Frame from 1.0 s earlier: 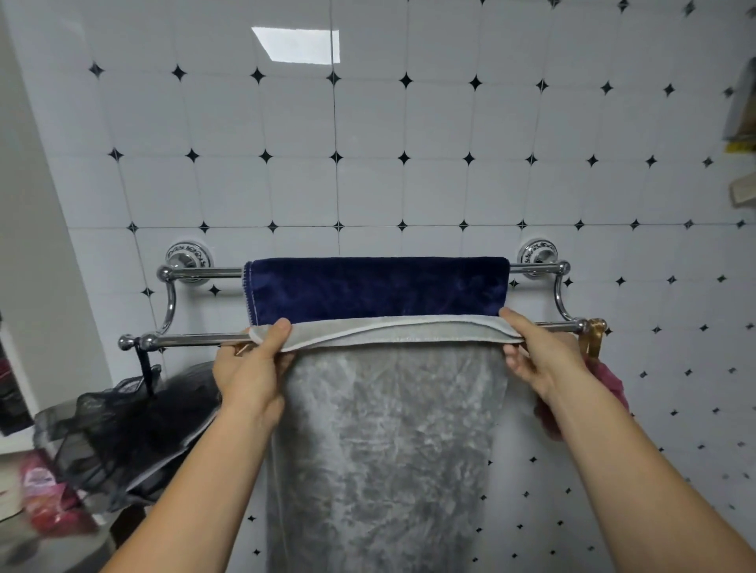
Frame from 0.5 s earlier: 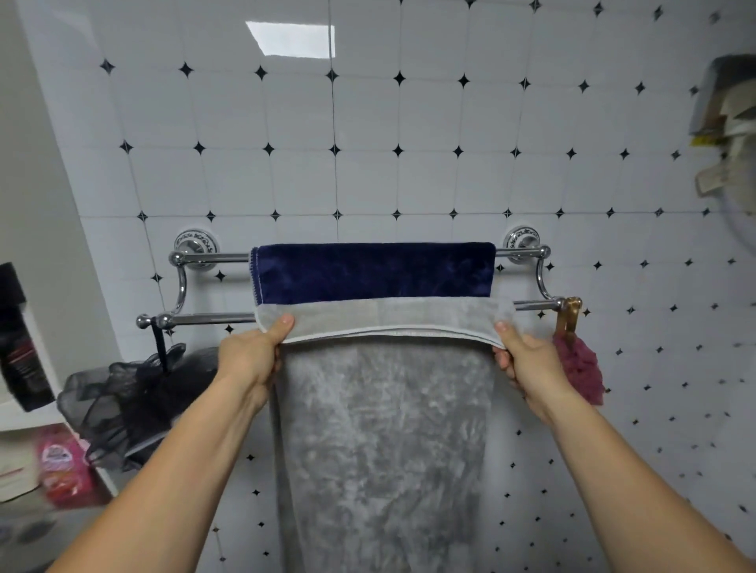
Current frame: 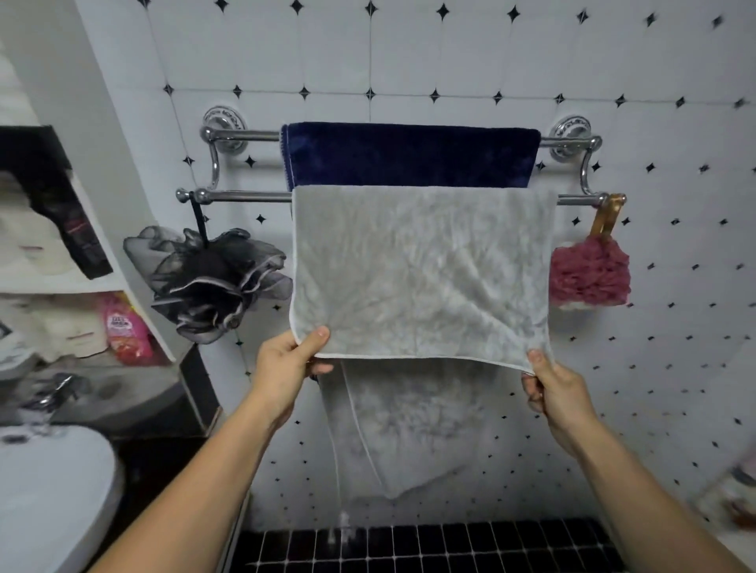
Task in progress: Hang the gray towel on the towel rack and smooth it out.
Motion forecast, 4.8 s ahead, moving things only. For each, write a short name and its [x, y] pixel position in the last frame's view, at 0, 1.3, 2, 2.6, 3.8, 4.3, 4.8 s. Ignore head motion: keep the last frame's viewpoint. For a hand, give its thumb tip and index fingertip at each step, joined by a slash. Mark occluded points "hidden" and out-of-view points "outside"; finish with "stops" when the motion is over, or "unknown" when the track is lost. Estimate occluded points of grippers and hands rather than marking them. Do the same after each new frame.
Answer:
gray towel: [419, 313] [406, 291] [409, 298] [405, 323] [392, 316] [417, 305] [417, 309]
left hand: [324, 332]/[331, 332] [301, 198]/[304, 214] [314, 241]/[312, 241] [293, 204]/[317, 213] [312, 185]/[300, 196] [316, 235]/[299, 238] [303, 192]/[284, 216]
right hand: [527, 350]/[523, 375] [525, 206]/[528, 218] [536, 239]/[555, 237] [526, 238]/[540, 223] [519, 236]/[527, 253] [542, 237]/[540, 246] [532, 238]/[535, 244]

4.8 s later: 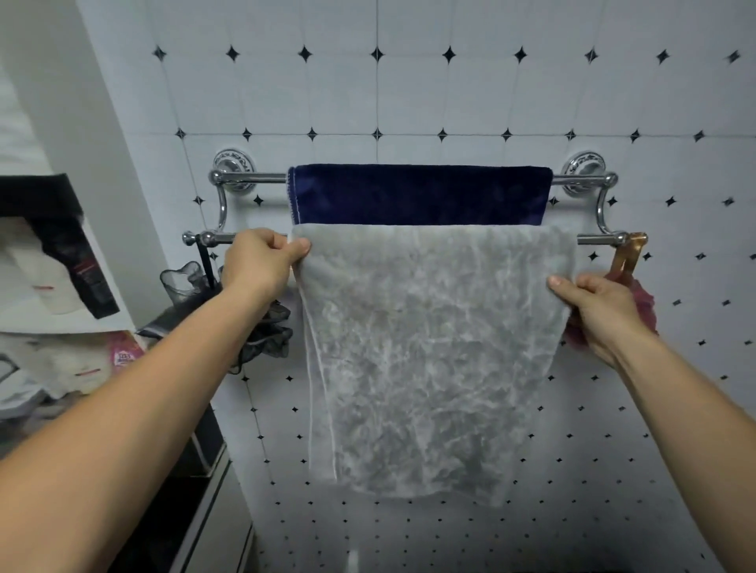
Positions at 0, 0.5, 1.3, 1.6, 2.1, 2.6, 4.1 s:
gray towel: [425, 354] [424, 347] [414, 342] [429, 348] [422, 333] [429, 336] [425, 348]
left hand: [307, 234]/[288, 259] [316, 249]/[290, 244] [316, 237]/[316, 245] [318, 239]/[322, 243] [321, 216]/[310, 240] [325, 270]/[325, 262] [326, 244]/[336, 224]
right hand: [547, 279]/[550, 285] [534, 284]/[539, 285] [547, 229]/[573, 227] [579, 216]/[575, 228] [570, 225]/[565, 232] [565, 283]/[571, 296] [565, 246]/[553, 231]

